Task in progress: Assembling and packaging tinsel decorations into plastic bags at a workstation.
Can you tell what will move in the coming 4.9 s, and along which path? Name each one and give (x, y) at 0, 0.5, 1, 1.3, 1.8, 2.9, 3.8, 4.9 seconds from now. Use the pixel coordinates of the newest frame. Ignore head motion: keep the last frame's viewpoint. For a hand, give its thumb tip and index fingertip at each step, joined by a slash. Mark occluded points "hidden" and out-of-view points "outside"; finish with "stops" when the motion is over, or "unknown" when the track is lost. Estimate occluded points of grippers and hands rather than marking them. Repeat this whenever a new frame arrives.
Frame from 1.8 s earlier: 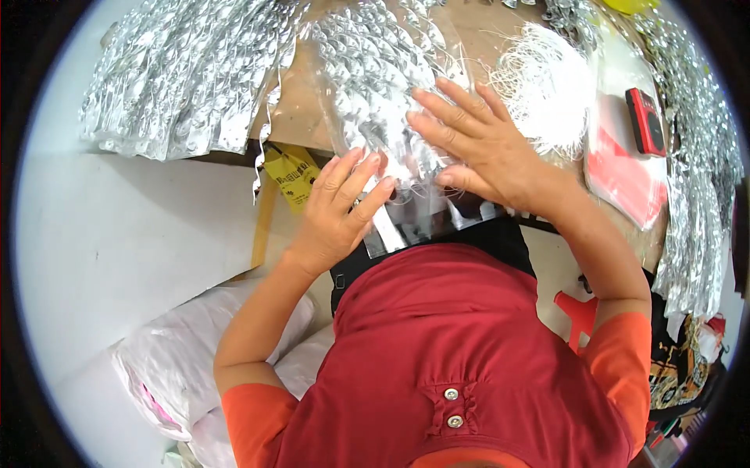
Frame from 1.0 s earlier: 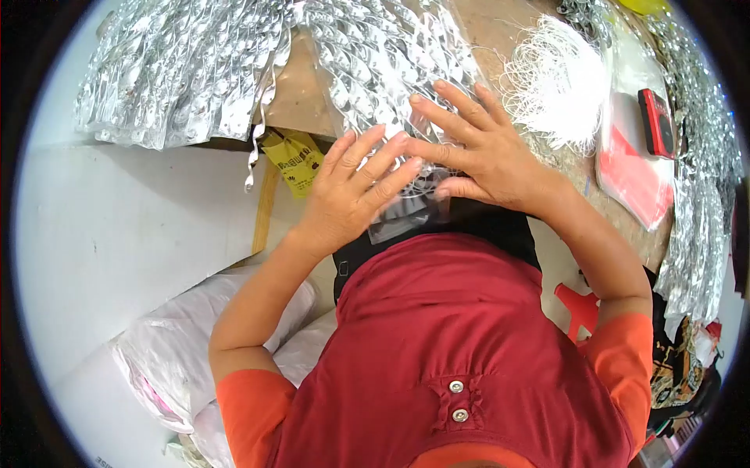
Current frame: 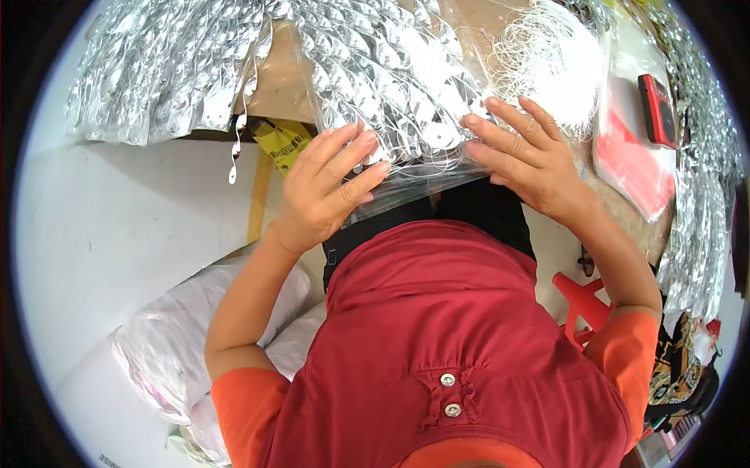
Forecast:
clear plastic bag of silver spirals: (381, 82) (381, 84) (384, 88) (392, 82) (400, 77) (413, 75) (377, 99) (363, 76)
red and white adhesive backing strip: hidden hidden hidden hidden (501, 183) (530, 176) hidden hidden
left hand: (367, 193)/(386, 164) (364, 192)/(373, 168) (432, 246)/(461, 222) (431, 176)/(467, 155) (453, 169)/(496, 146) (428, 196)/(451, 160) (344, 187)/(364, 173) (328, 162)/(325, 159)
right hand: (498, 179)/(469, 148) (491, 180)/(467, 127) (500, 187)/(487, 177) (499, 195)/(491, 187) (506, 200)/(501, 190) (535, 210)/(545, 201) (474, 180)/(446, 165) (464, 125)/(466, 125)

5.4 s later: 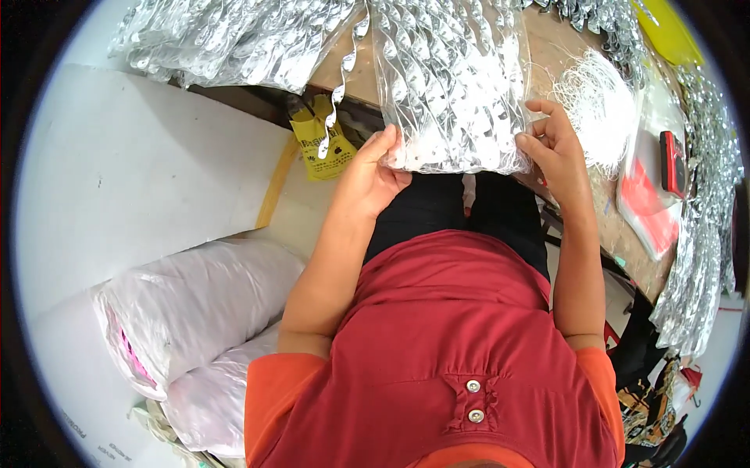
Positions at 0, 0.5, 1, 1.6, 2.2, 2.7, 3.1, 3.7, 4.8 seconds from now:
clear plastic bag of silver spirals: (451, 80) (452, 76) (454, 77) (458, 60) (451, 44) (449, 46) (447, 47) (444, 43) (449, 51)
left hand: (393, 129)/(396, 134) (380, 120)/(406, 126) (375, 133)/(390, 133) (455, 167)/(473, 120) (444, 158)/(468, 114) (439, 163)/(462, 114) (433, 161)/(446, 106) (430, 165)/(437, 109) (396, 142)/(401, 128)
right hand: (522, 139)/(528, 108) (525, 130)/(529, 116) (524, 124)/(529, 110) (537, 117)/(545, 101) (494, 113)/(500, 72) (477, 109)/(495, 62) (485, 88)/(495, 63) (462, 101)/(477, 58) (530, 131)/(533, 100)

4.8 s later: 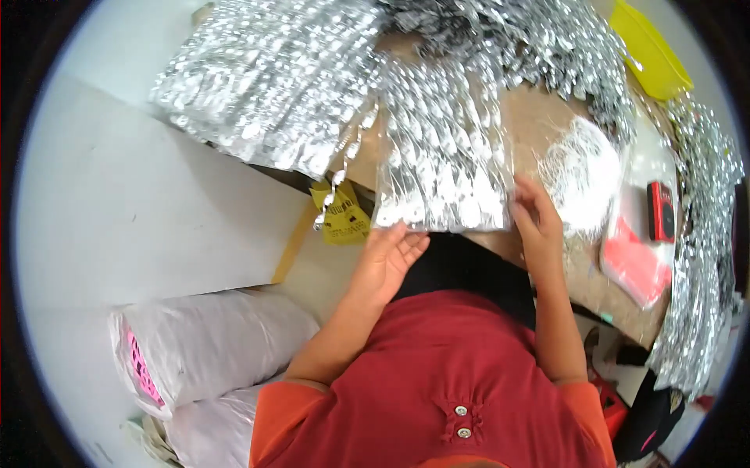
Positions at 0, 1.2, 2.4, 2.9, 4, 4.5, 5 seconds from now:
clear plastic bag of silver spirals: (443, 146) (392, 64) (250, 38) (278, 47) (263, 57) stops
silver spiral strip: (352, 152) (352, 152) (352, 152) (352, 152) (428, 164) (452, 163) (440, 163)
left hand: (399, 226)/(404, 212) (291, 125)/(308, 110) (115, 67)/(128, 70) (157, 67)/(160, 76) (437, 164)/(436, 151) (458, 183)/(455, 158) (447, 168)/(449, 153)
right hand: (515, 210)/(518, 181) (419, 207)/(414, 175) (412, 172)/(409, 141) (416, 179)/(412, 148) (437, 263)/(433, 226) (557, 196)/(555, 180) (636, 142)/(636, 133)

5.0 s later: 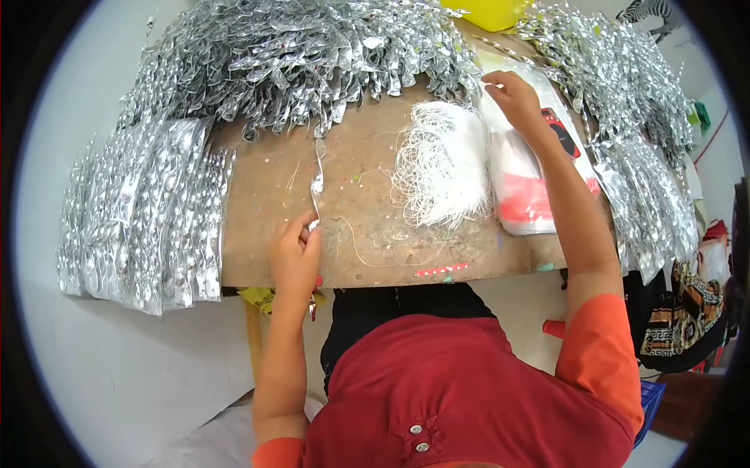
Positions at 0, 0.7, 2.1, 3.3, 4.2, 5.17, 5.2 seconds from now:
silver spiral strip: (314, 225) (314, 225) (313, 227) (314, 225) (306, 238) stops
silver spiral strip: hidden hidden hidden hidden hidden (188, 281) (191, 295)
bunch of silver spiral strips: (466, 73) (459, 68) (465, 63) (443, 82) (434, 97) stops
left hand: (314, 232)/(310, 217) (313, 239)/(306, 224) (313, 236)/(309, 223) (313, 235)/(312, 221) (404, 160)/(399, 147) (102, 251)/(110, 236) (96, 275)/(105, 259)
right hand: (488, 89)/(485, 80) (457, 92)/(467, 74) (480, 85)/(478, 54) (423, 117)/(428, 91) (464, 242)/(459, 235) (392, 253)/(387, 247) (385, 246)/(381, 239)

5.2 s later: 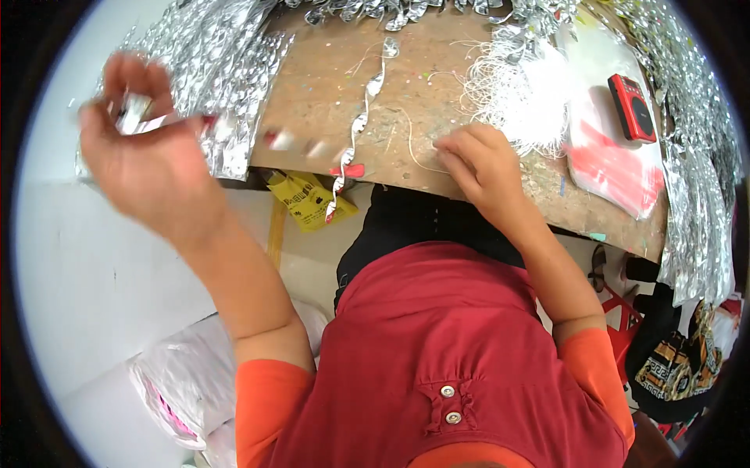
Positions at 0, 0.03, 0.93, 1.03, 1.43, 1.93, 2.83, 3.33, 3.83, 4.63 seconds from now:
silver spiral strip: (360, 123) (360, 123) (360, 123) (360, 123) (360, 123) (329, 134) (324, 144) stops
silver spiral strip: (211, 124) (210, 143) (353, 182) (356, 179) (318, 180) (293, 201) (363, 202) (369, 196) (368, 186) (374, 176)
left hand: (118, 81)/(133, 70) (104, 109)/(121, 95) (369, 185)/(372, 174) (375, 185)/(376, 167) (342, 186)/(323, 185) (312, 206)/(300, 205) (384, 209)/(381, 194) (393, 201)/(394, 184) (393, 192)/(393, 179) (398, 182)/(407, 177)
right hand: (452, 159)/(449, 151) (447, 149)/(444, 141) (447, 121)/(447, 135) (448, 125)/(446, 133) (430, 165)/(430, 155) (450, 151)/(452, 150) (425, 117)/(427, 114) (434, 135)/(435, 137) (431, 158)/(433, 152) (456, 166)/(446, 153)

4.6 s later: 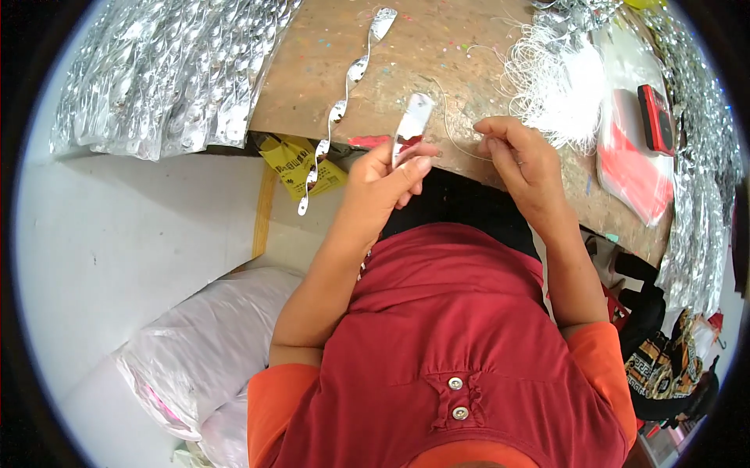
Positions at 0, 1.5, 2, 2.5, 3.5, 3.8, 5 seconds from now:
silver spiral strip: (398, 152) (404, 164) (405, 175) (419, 205) (416, 207) (438, 209) (464, 242)
single white string: (455, 145) (462, 189) (468, 202) (468, 239) (459, 208) (483, 229) (553, 203)
left hand: (429, 162)/(435, 156) (438, 175)/(439, 179) (437, 181)/(435, 183) (455, 216)/(452, 208) (446, 219)/(445, 212) (457, 230)/(454, 215) (492, 245)/(494, 214)
right hand: (490, 148)/(481, 134) (485, 198)/(487, 193) (502, 170)/(489, 158) (474, 221)/(465, 186) (466, 226)/(466, 222) (493, 232)/(495, 231) (540, 227)/(541, 228)

